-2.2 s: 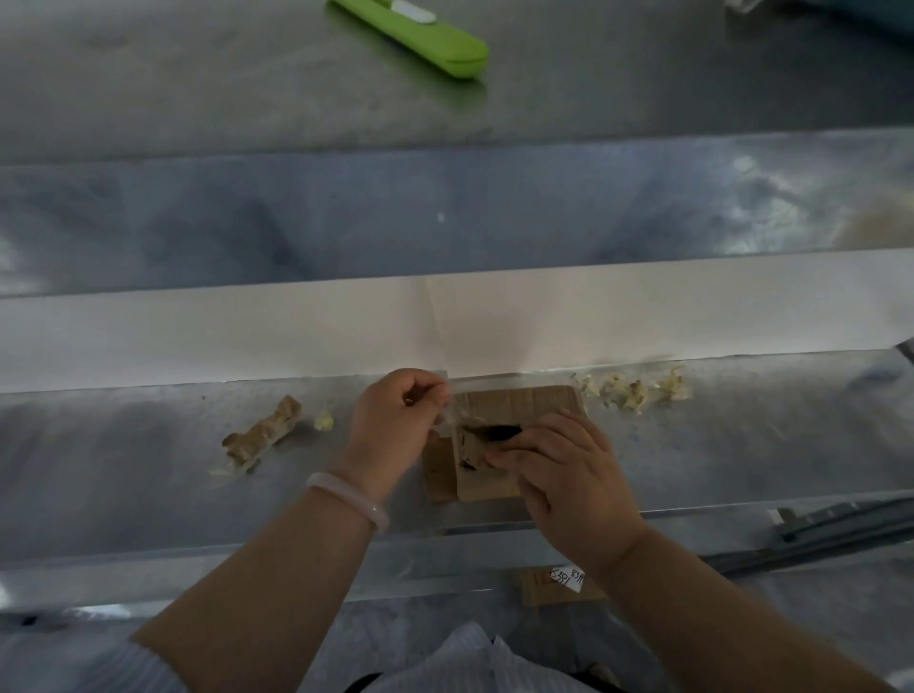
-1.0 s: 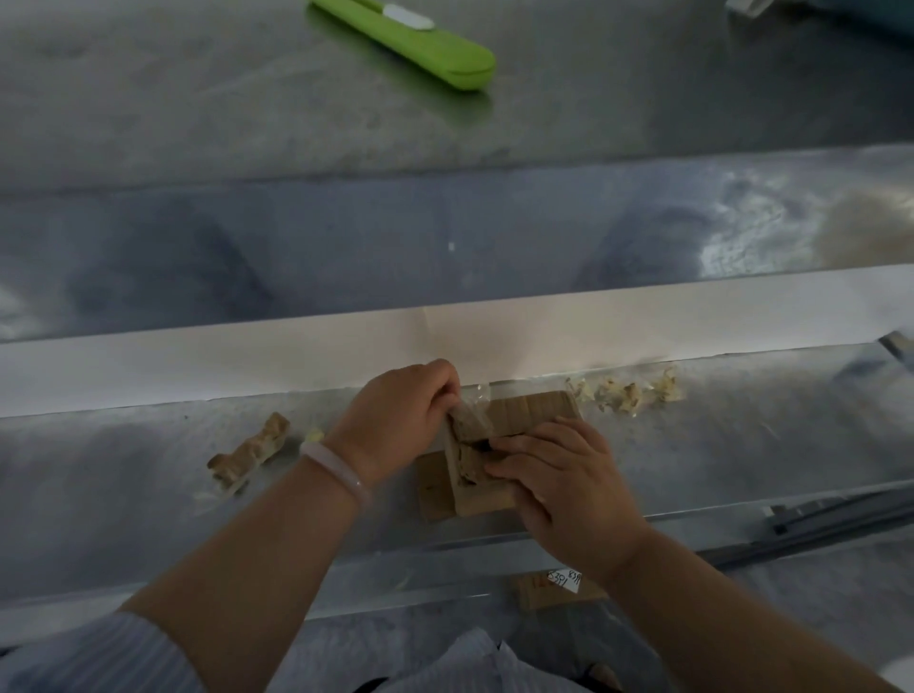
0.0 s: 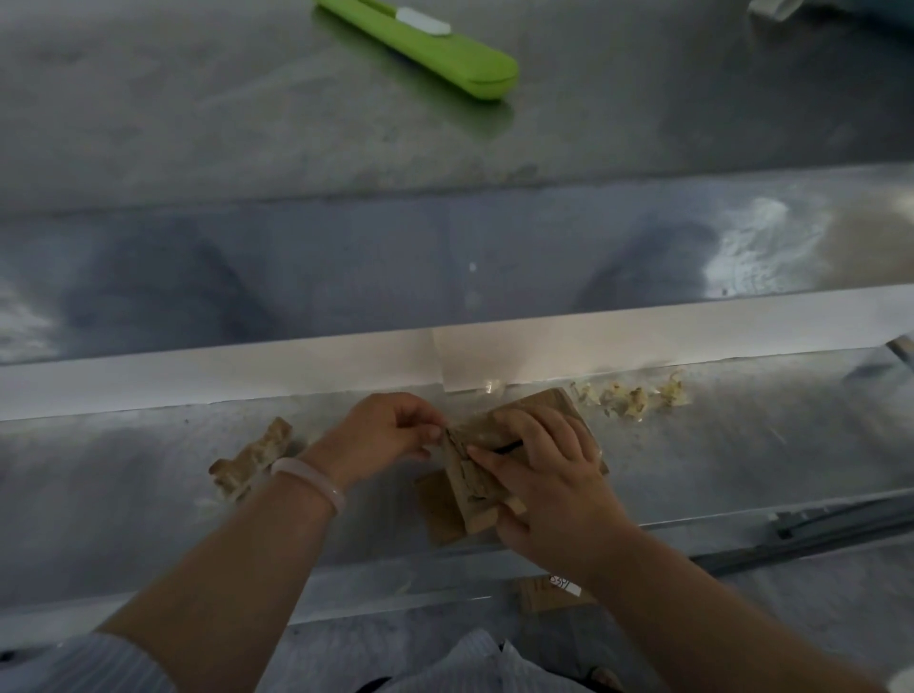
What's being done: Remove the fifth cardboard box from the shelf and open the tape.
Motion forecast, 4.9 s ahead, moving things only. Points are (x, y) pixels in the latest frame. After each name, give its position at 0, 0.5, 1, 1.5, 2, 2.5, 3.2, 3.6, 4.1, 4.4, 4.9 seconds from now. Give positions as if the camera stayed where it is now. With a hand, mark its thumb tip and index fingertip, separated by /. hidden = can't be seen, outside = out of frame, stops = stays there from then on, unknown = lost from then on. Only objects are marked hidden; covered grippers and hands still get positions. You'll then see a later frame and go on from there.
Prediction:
strip of clear packing tape: (457, 426) (480, 400) (492, 424) (528, 414) (519, 438) (528, 429) (514, 447) (545, 417) (566, 417) (572, 421) (600, 420)
left hand: (433, 435)/(442, 427) (464, 388)/(474, 390) (486, 448)/(490, 425) (491, 476)/(489, 433) (492, 469)/(492, 432) (513, 473)/(488, 420) (512, 471)/(491, 421) (514, 474)/(491, 422) (514, 473)/(497, 415) (523, 469)/(496, 426) (524, 469)/(501, 421)
right hand: (493, 505)/(479, 454) (495, 514)/(470, 465) (494, 441)/(492, 415) (546, 411)/(535, 399) (524, 442)/(508, 400) (529, 423)/(541, 426) (504, 449)/(504, 423) (535, 417)/(547, 416) (558, 421)/(553, 382) (570, 421)/(582, 424) (601, 419)/(605, 420)

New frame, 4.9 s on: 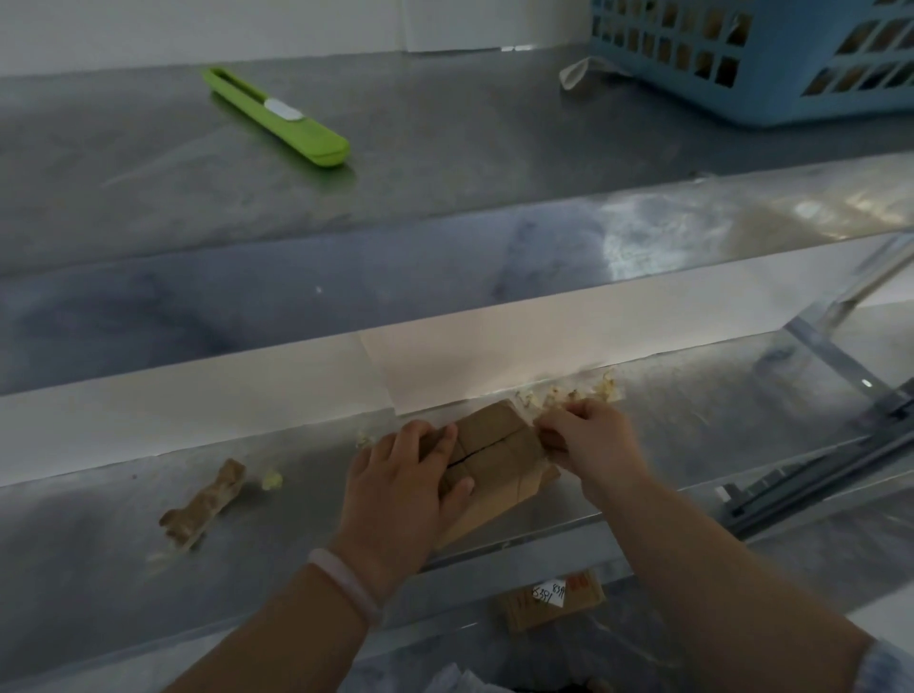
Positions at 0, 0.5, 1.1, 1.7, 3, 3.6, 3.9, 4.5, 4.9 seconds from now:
strip of clear packing tape: (537, 423) (510, 427) (534, 424) (516, 422) (515, 419) (512, 432) (532, 406) (504, 431) (507, 434)
left hand: (467, 476)/(446, 435) (476, 469)/(458, 429) (475, 469)/(455, 433) (474, 468)/(458, 430) stops
right hand: (537, 421)/(541, 422) (516, 441)/(530, 435) (547, 424)/(544, 434) (547, 435)/(551, 442) (542, 458)/(539, 450) (558, 465)/(563, 476) (573, 437)/(568, 449) (534, 393)/(541, 391) (520, 417)/(521, 424)

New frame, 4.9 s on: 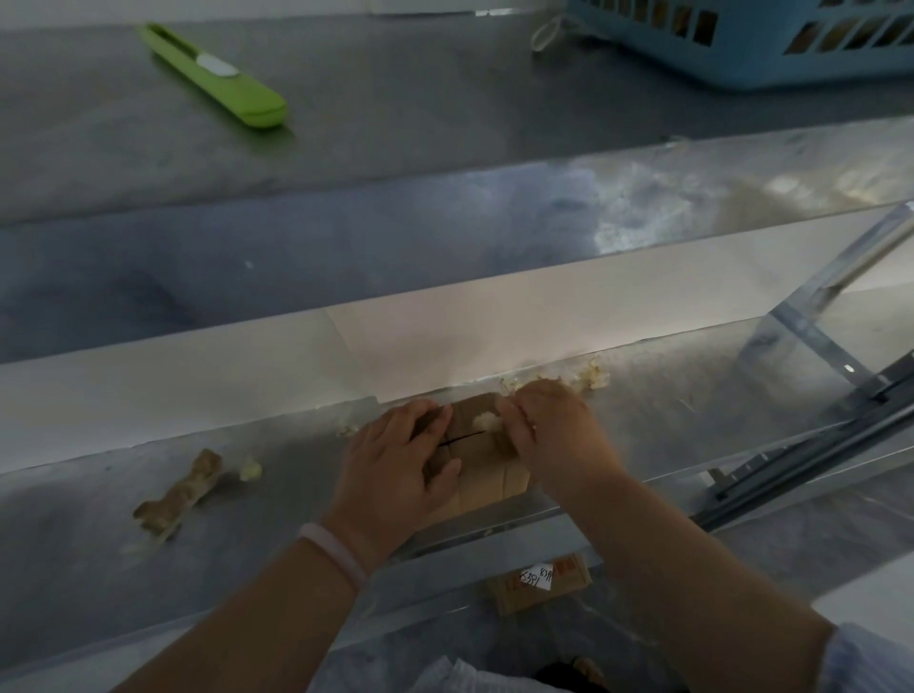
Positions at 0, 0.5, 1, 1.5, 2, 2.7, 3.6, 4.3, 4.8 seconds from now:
strip of clear packing tape: (487, 421) (526, 393) (505, 402) (509, 398) (499, 383) (520, 390) (560, 396) (538, 406) (538, 406)
left hand: (454, 460)/(442, 417) (455, 463)/(448, 418) (455, 461)/(447, 416) (455, 462)/(444, 411) (453, 463)/(446, 410) (451, 469)/(451, 415) (452, 468)/(453, 412) (370, 455)/(386, 448) (412, 495)/(411, 441)
right hand: (500, 404)/(502, 411) (515, 399)/(528, 386) (511, 395)/(497, 390) (508, 398)/(511, 394) (499, 372)/(498, 369) (513, 401)/(505, 383) (577, 379)/(569, 363) (522, 455)/(516, 447) (511, 481)/(470, 408)

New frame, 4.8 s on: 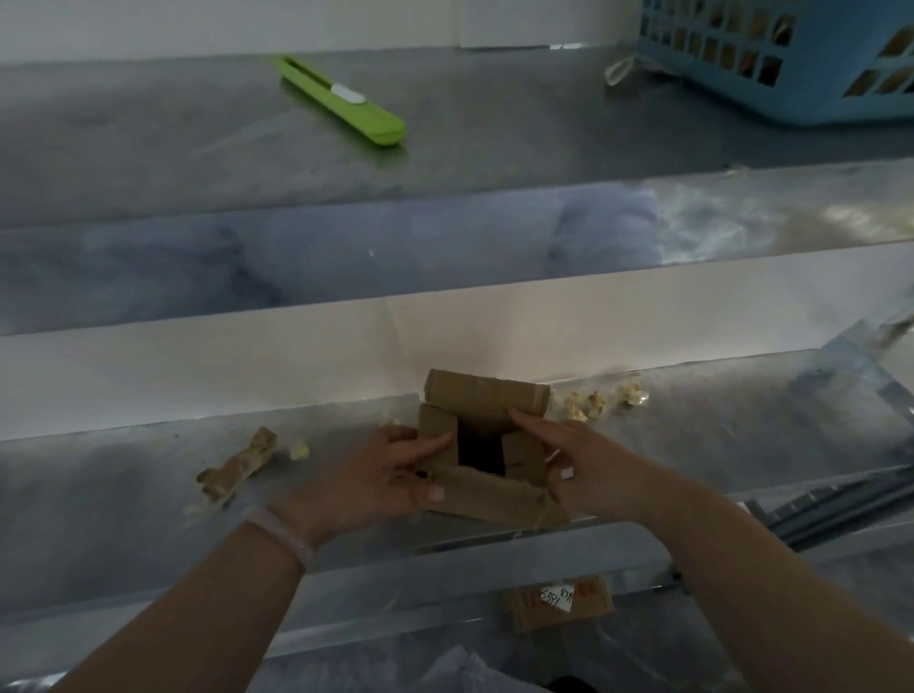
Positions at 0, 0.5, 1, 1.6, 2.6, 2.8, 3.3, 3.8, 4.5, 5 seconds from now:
small brown cardboard box: (484, 454) (480, 465) (480, 460) (466, 476) (458, 490) (457, 489) (456, 536) (238, 651) outside outside
left hand: (455, 483)/(454, 436) (477, 498)/(447, 413) (465, 463)/(431, 407) (386, 519)/(429, 469) (434, 519)/(412, 474) (427, 508)/(410, 475) (410, 583)/(360, 567) outside outside outside
right hand: (547, 485)/(511, 411) (527, 495)/(489, 431) (484, 472)/(502, 431) (523, 449)/(520, 432) (508, 501)/(526, 476) (504, 499)/(525, 456) (533, 538)/(540, 515) (356, 618)/(364, 609) outside outside

